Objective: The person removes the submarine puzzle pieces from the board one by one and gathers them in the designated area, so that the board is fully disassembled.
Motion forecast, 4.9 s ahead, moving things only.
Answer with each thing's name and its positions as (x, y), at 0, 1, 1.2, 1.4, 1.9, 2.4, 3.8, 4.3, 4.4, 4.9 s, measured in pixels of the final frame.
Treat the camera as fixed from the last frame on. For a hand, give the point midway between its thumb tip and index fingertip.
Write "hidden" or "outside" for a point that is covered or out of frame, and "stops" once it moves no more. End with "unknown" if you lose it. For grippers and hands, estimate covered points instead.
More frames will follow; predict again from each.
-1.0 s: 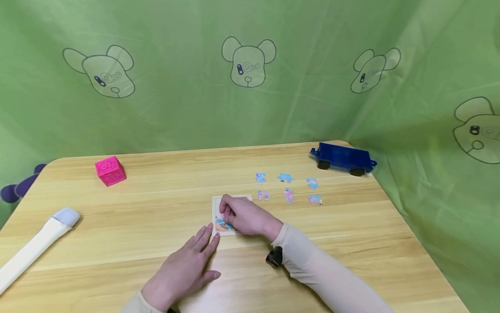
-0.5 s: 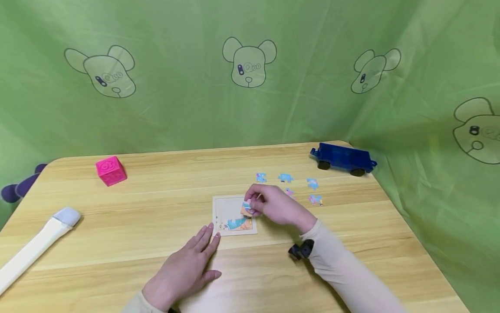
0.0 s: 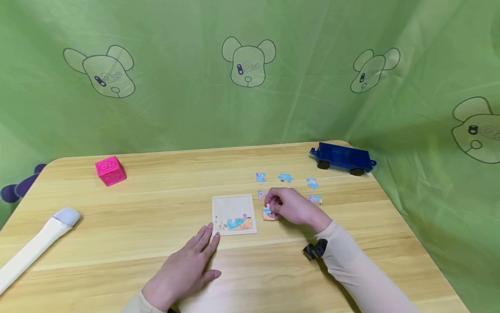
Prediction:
teal edge puzzle piece: (234, 223) (234, 223) (234, 223) (234, 223) (233, 223) (233, 223) (237, 219) (273, 207) (281, 208) (292, 213)
right hand: (280, 205) (264, 208) (253, 212) (248, 217) (244, 223) (244, 223) (250, 212) (285, 202) (293, 203) (302, 209)

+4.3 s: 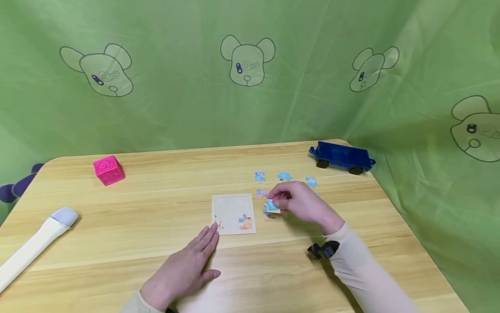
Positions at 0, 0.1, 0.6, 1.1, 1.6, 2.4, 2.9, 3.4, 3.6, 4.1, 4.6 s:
teal edge puzzle piece: (272, 206) (280, 207) (291, 213) stops
orange and pink corner puzzle piece: (245, 223) (245, 223) (245, 223) (245, 223) (245, 223) (244, 222) (242, 221) (242, 221) (243, 220) (269, 207) (293, 208)
right hand: (284, 201) (293, 202) (301, 208) (298, 205) (265, 215) (256, 224) (253, 221) (253, 217) (253, 215) (277, 202) (303, 201)

